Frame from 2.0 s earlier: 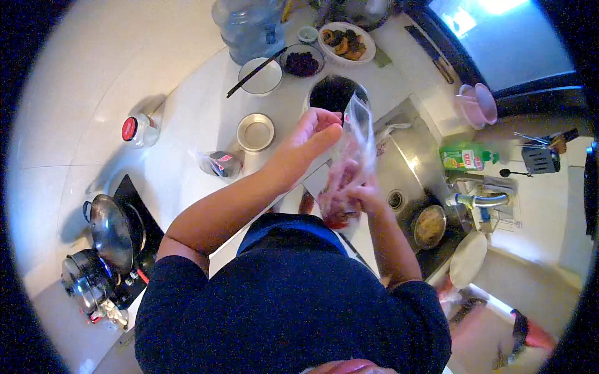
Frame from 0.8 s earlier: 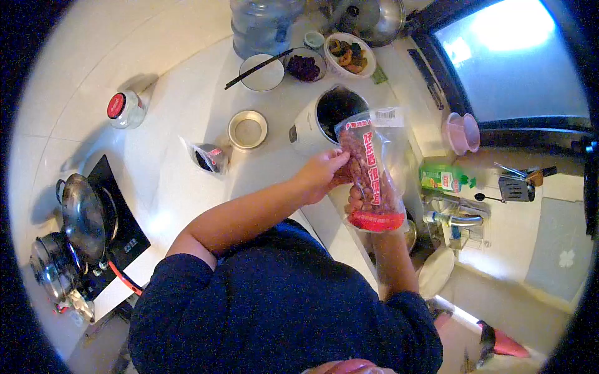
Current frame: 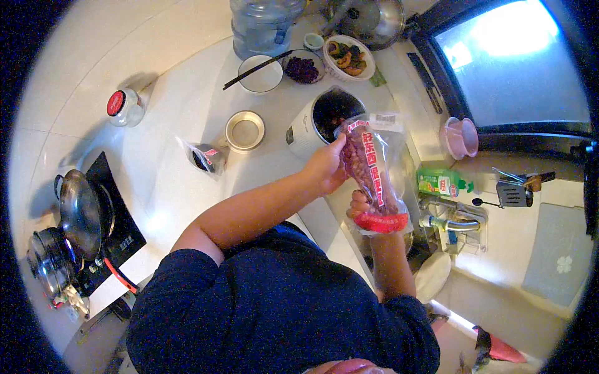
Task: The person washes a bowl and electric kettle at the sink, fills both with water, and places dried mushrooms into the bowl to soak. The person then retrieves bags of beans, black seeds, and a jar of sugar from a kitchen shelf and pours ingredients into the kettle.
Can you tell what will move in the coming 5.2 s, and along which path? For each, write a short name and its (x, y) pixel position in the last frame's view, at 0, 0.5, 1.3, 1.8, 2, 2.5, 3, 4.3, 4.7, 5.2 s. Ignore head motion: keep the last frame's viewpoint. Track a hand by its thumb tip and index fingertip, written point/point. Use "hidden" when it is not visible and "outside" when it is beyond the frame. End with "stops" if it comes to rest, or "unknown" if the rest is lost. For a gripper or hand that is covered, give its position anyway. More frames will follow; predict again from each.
clear bag of red beans with red print: (375, 175) (375, 176) (375, 178) (375, 180) (372, 189) (300, 221) (174, 231) outside outside outside
small clear bag of black seeds: (206, 157) (206, 157) (206, 157) (206, 157) (206, 157) (206, 157) (196, 163) outside outside outside
left hand: (346, 134)/(365, 137) (348, 135)/(367, 139) (346, 138)/(367, 142) (349, 141)/(367, 144) (359, 146)/(370, 148) (295, 211)/(296, 199) (171, 234)/(171, 228) outside outside unknown
right hand: (383, 177)/(362, 176) (385, 180)/(362, 175) (384, 184)/(365, 180) (384, 180)/(362, 181) (385, 189)/(357, 187) (308, 221)/(291, 186) (195, 172)/(195, 163) outside outside outside

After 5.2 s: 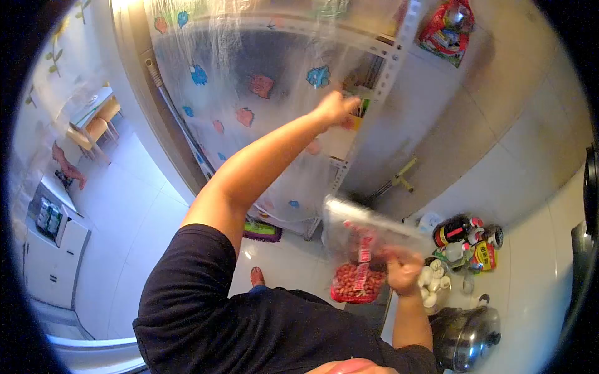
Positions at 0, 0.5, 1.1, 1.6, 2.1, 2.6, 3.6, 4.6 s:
clear bag of red beans with red print: (361, 266) outside outside outside hidden hidden hidden hidden
small clear bag of black seeds: (367, 241) (309, 0) hidden hidden hidden hidden hidden hidden
translucent plastic curtain with cartoon prints: (262, 103) (174, 64) (171, 63) (168, 64) (207, 57) (235, 72) (268, 102) (268, 102)
clear plastic jar with purple label: hidden hidden outside outside outside (364, 14) (349, 350) hidden
black round jar lid: hidden hidden outside outside outside (402, 34) (386, 356) hidden
left hand: (352, 102)/(348, 100) (185, 36)/(186, 16) (177, 37)/(180, 20) (175, 35)/(179, 18) (218, 53)/(221, 27) (243, 73)/(264, 58) (352, 351)/(388, 357) unknown
right hand: (387, 253)/(385, 253) outside outside outside outside outside (331, 355)/(378, 348) unknown

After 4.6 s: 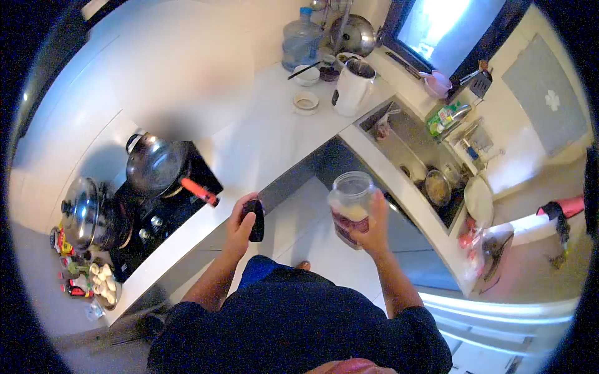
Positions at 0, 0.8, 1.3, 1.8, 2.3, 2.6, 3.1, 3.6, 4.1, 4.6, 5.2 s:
clear plastic jar with purple label: (352, 211) (385, 70) (382, 63) (382, 63) (386, 68) (391, 72) (354, 92) (259, 242) outside outside hidden
black round jar lid: (254, 221) (313, 50) (321, 50) (323, 47) (325, 44) (332, 39) (358, 43) (237, 268) outside hidden hidden
left hand: (254, 213)/(254, 195) (308, 66)/(304, 64) (315, 65)/(308, 63) (316, 65)/(311, 62) (319, 65)/(313, 63) (326, 63)/(320, 58) (359, 80)/(341, 59) (253, 252)/(213, 250) outside unknown
right hand: (347, 227)/(370, 192) (387, 75)/(390, 52) (384, 65)/(383, 46) (385, 66)/(384, 47) (388, 69)/(391, 51) (393, 71)/(406, 61) (369, 100)/(352, 75) (281, 241)/(229, 226) outside outside unknown

